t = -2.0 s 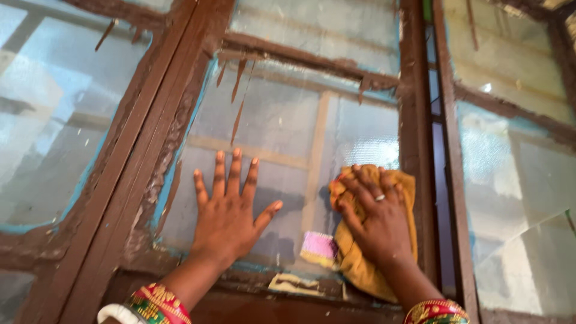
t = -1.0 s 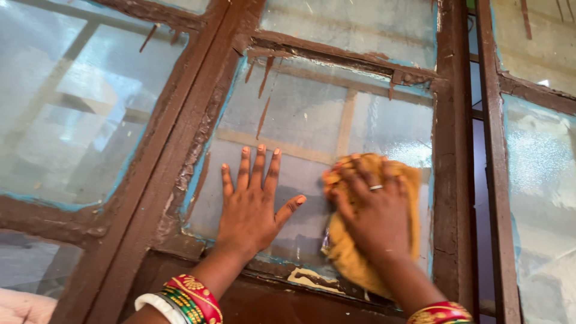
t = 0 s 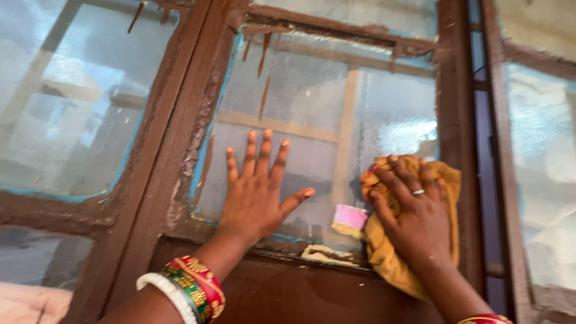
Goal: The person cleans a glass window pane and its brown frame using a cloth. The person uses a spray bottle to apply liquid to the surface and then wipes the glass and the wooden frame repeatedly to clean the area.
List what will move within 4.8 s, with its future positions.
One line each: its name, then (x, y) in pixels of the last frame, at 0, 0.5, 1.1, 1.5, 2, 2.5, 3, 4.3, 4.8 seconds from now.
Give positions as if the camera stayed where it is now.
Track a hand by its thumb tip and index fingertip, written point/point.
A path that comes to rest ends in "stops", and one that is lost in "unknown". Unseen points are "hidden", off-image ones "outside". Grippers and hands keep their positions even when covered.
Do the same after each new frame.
yellow-orange cloth: (412, 223) (331, 195) (405, 209) (404, 231) (321, 205) (398, 185) (424, 227) (397, 185) (423, 238)
left hand: (309, 192)/(283, 139) (307, 193)/(273, 135) (304, 191)/(279, 140) (306, 192)/(277, 136) (300, 188)/(267, 133) (300, 185)/(274, 135) (297, 186)/(273, 141) (294, 184)/(260, 139) (290, 200)/(265, 156)
right hand: (372, 197)/(377, 169) (290, 173)/(292, 144) (365, 183)/(369, 156) (364, 200)/(369, 173) (276, 189)/(278, 158) (357, 162)/(362, 135) (382, 198)/(389, 172) (356, 163)/(362, 138) (379, 212)/(385, 184)

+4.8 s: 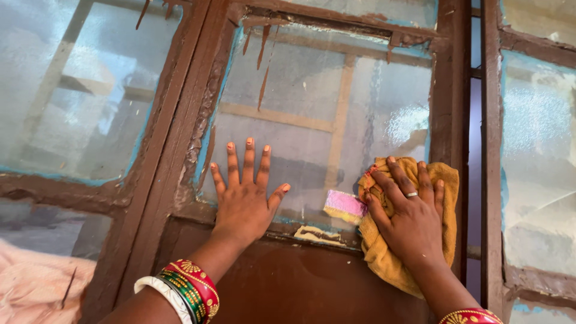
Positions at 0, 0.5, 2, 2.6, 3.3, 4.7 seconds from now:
yellow-orange cloth: (409, 223) (407, 271) outside outside outside outside
left hand: (288, 186)/(265, 146) (291, 234)/(271, 194) (291, 300)/(260, 261) outside/(266, 287) outside/(267, 294) outside/(266, 293)
right hand: (370, 199)/(377, 173) (369, 251)/(372, 224) (327, 314)/(328, 281) outside outside (306, 312)/(314, 285)

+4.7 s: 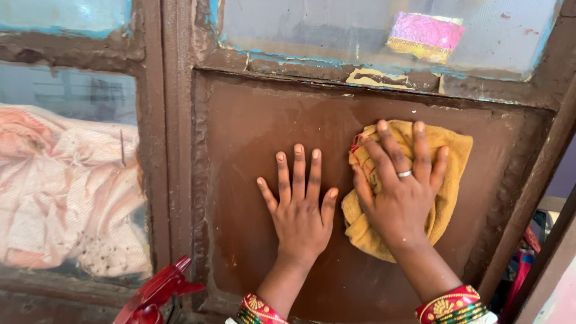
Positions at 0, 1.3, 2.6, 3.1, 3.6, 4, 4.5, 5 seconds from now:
yellow-orange cloth: (405, 187) (419, 232) (396, 264) (414, 237) (397, 249) (403, 253) (399, 271) (389, 301)
left hand: (336, 187)/(313, 149) (344, 211)/(326, 173) (346, 239)/(323, 192) (352, 230)/(333, 187) (354, 239)/(332, 191) (356, 243)/(337, 197) (362, 261)/(340, 211) (358, 298)/(334, 251)
right hand: (358, 165)/(368, 138) (375, 216)/(383, 193) (353, 248)/(363, 229) (367, 217)/(377, 192) (353, 235)/(354, 215) (356, 238)/(358, 216) (354, 261)/(355, 237) (351, 296)/(347, 272)

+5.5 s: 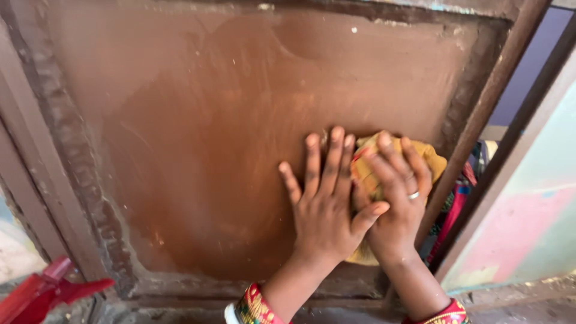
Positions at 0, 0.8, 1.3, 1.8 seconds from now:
yellow-orange cloth: (392, 191) outside outside outside
left hand: (383, 204)/(345, 140) outside outside outside/(554, 143)
right hand: (357, 178)/(370, 153) outside (539, 172)/(551, 145) outside

